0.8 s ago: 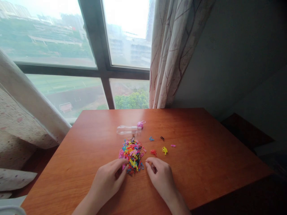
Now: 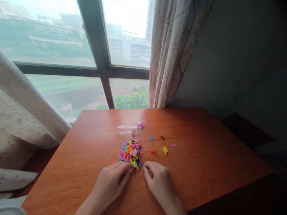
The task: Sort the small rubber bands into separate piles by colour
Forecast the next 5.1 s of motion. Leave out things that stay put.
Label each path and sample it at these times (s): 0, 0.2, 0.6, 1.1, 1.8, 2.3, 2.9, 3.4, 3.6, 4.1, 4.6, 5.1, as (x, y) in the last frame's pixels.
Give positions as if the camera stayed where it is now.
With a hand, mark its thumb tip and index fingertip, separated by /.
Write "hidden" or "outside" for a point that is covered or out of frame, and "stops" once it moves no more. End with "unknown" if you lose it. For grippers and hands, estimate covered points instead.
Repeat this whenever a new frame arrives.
blue rubber band: (142, 165) (142, 165) (143, 163) (151, 138) (152, 140) hidden hidden hidden hidden hidden hidden hidden
black rubber band: hidden hidden hidden hidden hidden hidden (133, 174) (130, 171) (126, 173) (142, 158) (163, 138) (163, 139)
left hand: (129, 170)/(133, 169) (129, 171)/(132, 169) (129, 171)/(133, 169) (127, 171)/(132, 171) (128, 172)/(132, 172) (125, 168)/(129, 167) (130, 177)/(129, 180) (127, 174)/(127, 179) (122, 176)/(124, 179) (137, 161)/(139, 163) (161, 138)/(161, 136) (157, 135)/(160, 134)
right hand: (148, 167)/(145, 172) (148, 167)/(145, 172) (148, 165)/(145, 169) (153, 139)/(152, 141) (148, 152)/(146, 155) (146, 154)/(143, 156) (150, 167)/(144, 167) (150, 169)/(143, 168) stops

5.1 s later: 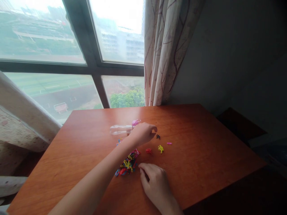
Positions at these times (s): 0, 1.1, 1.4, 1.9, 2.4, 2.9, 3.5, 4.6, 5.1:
red rubber band: hidden hidden (127, 175) (127, 175) (128, 177) (149, 154) (149, 152) hidden hidden
red rubber band: hidden hidden hidden hidden (122, 174) (122, 174) (122, 174) (120, 171) (132, 167)
left hand: (153, 134)/(155, 133) (120, 177)/(123, 173) (119, 177)/(121, 174) (120, 176)/(122, 174) (118, 175)/(122, 168) (118, 175)/(122, 170) (118, 176)/(122, 170) (117, 174)/(118, 173) (129, 168)/(132, 169)
right hand: (144, 170)/(137, 169) (138, 175)/(134, 179) (137, 174)/(132, 177) (134, 176)/(132, 181) (135, 177)/(132, 182) (153, 155)/(150, 157) (151, 154)/(151, 157) (143, 170)/(142, 176) (143, 172)/(141, 178)

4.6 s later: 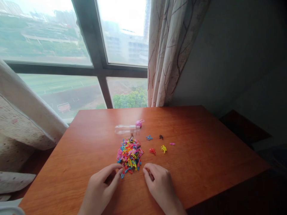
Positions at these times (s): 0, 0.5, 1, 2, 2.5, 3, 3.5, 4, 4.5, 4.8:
red rubber band: (124, 169) (137, 166) (153, 152) hidden hidden hidden hidden hidden hidden hidden
yellow rubber band: hidden hidden hidden hidden (136, 166) (144, 163) (149, 163) (135, 173) (163, 152) (165, 149)
blue rubber band: hidden hidden hidden hidden hidden (141, 160) (145, 162) (131, 173) (130, 170) (130, 170)
left hand: (122, 172)/(123, 171) (133, 166)/(136, 167) (150, 147)/(151, 152) (126, 168)/(129, 165) (124, 174)/(129, 170) (124, 173)/(129, 169) (126, 174)/(130, 169) (127, 176)/(131, 174) stops
right hand: (147, 169)/(145, 175) (146, 170)/(145, 177) (147, 171)/(144, 175) (146, 171)/(143, 176) (139, 168)/(137, 171) (148, 165)/(146, 168) (151, 165)/(149, 168) (141, 174)/(138, 176) (167, 155)/(165, 156) (168, 151)/(167, 152)

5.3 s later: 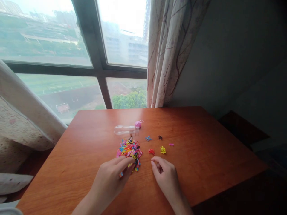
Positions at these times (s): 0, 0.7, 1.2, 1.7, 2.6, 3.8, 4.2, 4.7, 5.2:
blue rubber band: (135, 163) (149, 138) hidden hidden hidden hidden hidden hidden hidden
red rubber band: hidden hidden hidden hidden (123, 174) (127, 177) (143, 157) (153, 152) hidden
left hand: (131, 165)/(134, 164) (148, 141)/(146, 139) (122, 162)/(123, 161) (121, 178)/(124, 179) (124, 176)/(126, 174) (124, 181)/(125, 181) (138, 157)/(139, 160) (148, 151)/(148, 154) (130, 160)/(134, 162)
right hand: (154, 162)/(151, 163) (149, 169)/(145, 169) (147, 169)/(144, 173) (144, 174)/(140, 177) (142, 177)/(138, 179) stops

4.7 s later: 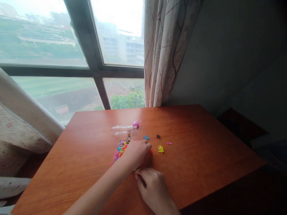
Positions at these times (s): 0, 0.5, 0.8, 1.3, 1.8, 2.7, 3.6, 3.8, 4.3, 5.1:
blue rubber band: (124, 177) (124, 177) (125, 176) (126, 175) (147, 138) hidden hidden hidden hidden hidden
red rubber band: hidden hidden hidden hidden hidden hidden (132, 171) (129, 176) (128, 176) (151, 154)
left hand: (146, 150)/(147, 153) (128, 160)/(132, 162) (122, 172)/(125, 173) (122, 172)/(123, 174) (123, 173)/(125, 175) stops
right hand: (141, 176)/(136, 178) (139, 177)/(135, 179) (130, 181)/(126, 182) (133, 177)/(130, 182) (152, 140)/(151, 140) (151, 148)/(148, 148) (138, 174)/(134, 176) (137, 176)/(133, 179) (134, 178)/(133, 184) (155, 156)/(153, 159)

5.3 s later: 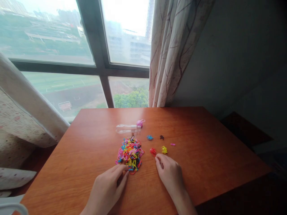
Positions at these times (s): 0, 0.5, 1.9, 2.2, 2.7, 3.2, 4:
red rubber band: (133, 173) (133, 173) (155, 155) stops
red rubber band: (139, 165) (139, 165) (139, 165) (139, 165) (139, 165) (139, 165) (137, 171)
left hand: (126, 173)/(129, 172) (126, 173)/(129, 172) (151, 155)/(150, 158) (147, 156)/(150, 157) (131, 164)/(133, 166) (126, 176)/(129, 176) (127, 177)/(131, 171)
right hand: (159, 158)/(156, 162) (159, 157)/(156, 161) (146, 176)/(144, 180) (146, 175)/(142, 179) (145, 174)/(142, 178) (145, 167)/(142, 159) (142, 172)/(140, 172)

